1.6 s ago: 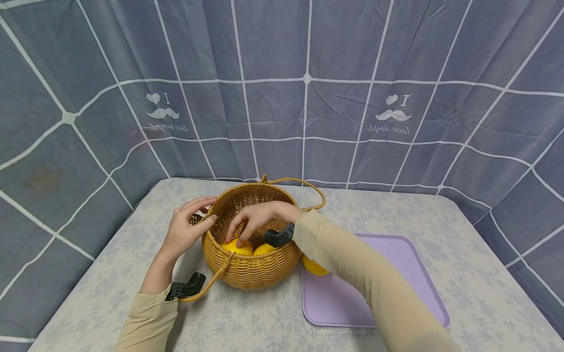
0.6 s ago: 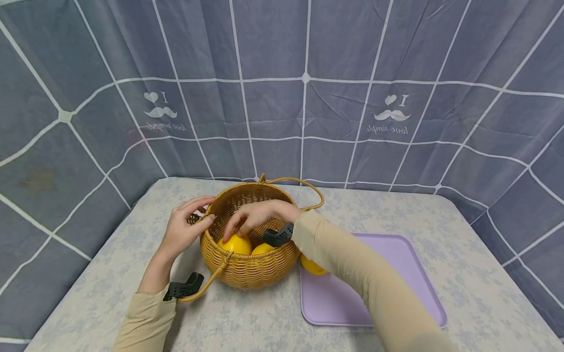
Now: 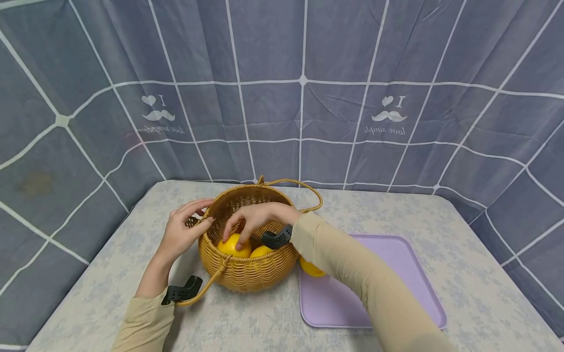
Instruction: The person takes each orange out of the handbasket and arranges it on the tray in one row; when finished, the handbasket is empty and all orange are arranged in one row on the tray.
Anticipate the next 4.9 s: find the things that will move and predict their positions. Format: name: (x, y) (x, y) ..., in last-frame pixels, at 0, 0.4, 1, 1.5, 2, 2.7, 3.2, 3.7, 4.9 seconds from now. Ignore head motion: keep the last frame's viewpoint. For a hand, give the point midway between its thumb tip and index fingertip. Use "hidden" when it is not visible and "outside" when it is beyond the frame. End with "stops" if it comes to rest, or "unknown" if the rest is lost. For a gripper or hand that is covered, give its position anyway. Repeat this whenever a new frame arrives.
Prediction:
orange: (234, 247) (233, 246) (232, 245) (233, 245) (234, 242) (239, 237) (240, 240) (234, 233) (321, 213)
right hand: (226, 246) (225, 239) (223, 238) (223, 239) (229, 241) (234, 235) (235, 238) (232, 230) (328, 210)

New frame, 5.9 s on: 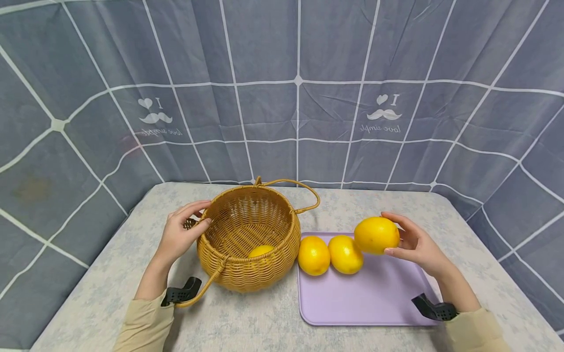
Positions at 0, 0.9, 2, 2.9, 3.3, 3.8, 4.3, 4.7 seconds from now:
orange: (376, 236) (385, 245) (381, 255) (380, 261) stops
right hand: (382, 232) (388, 243) (379, 254) (379, 259) (381, 257) (383, 252) (373, 232) (344, 213)

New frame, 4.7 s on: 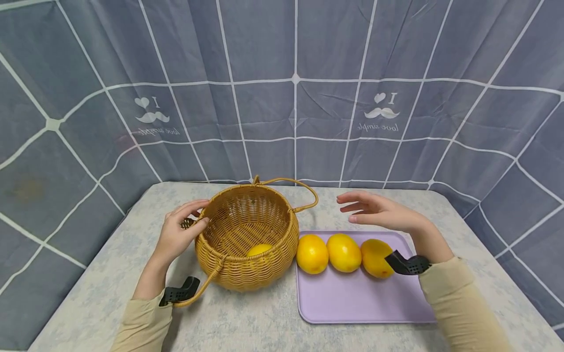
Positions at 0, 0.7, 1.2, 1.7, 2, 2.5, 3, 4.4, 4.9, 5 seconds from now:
orange: (260, 252) (260, 252) (260, 252) (260, 252) (260, 252) (260, 252) (262, 252) (255, 248) (241, 246) (242, 248)
right hand: (342, 211) (272, 207) (236, 210) (229, 221) (230, 230) (235, 242) (239, 247) (239, 235) stops

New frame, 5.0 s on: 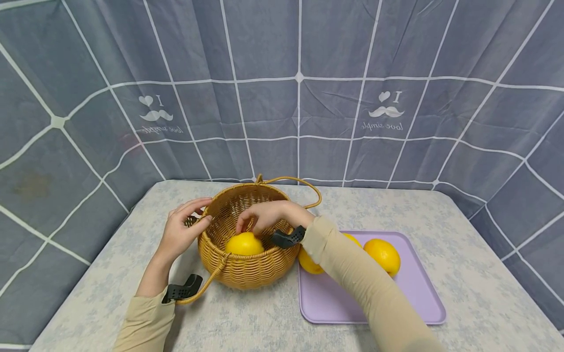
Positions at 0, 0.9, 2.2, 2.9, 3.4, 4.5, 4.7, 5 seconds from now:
orange: (244, 246) (248, 244) (248, 243) (247, 242) (248, 241) (248, 235) (246, 233) (242, 227)

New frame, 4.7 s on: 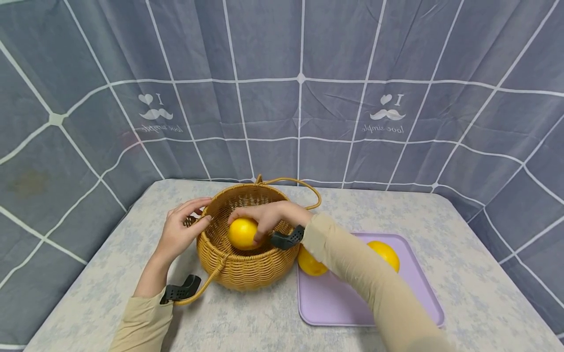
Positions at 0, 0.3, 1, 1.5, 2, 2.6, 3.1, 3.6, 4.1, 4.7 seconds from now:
orange: (246, 234) (242, 228) (246, 219) (262, 216) (293, 213) (340, 219) (378, 227) (402, 235) (413, 241) (418, 249)
right hand: (238, 234) (236, 229) (239, 218) (259, 213) (294, 211) (343, 219) (381, 226) (407, 234) (417, 238) (422, 245)

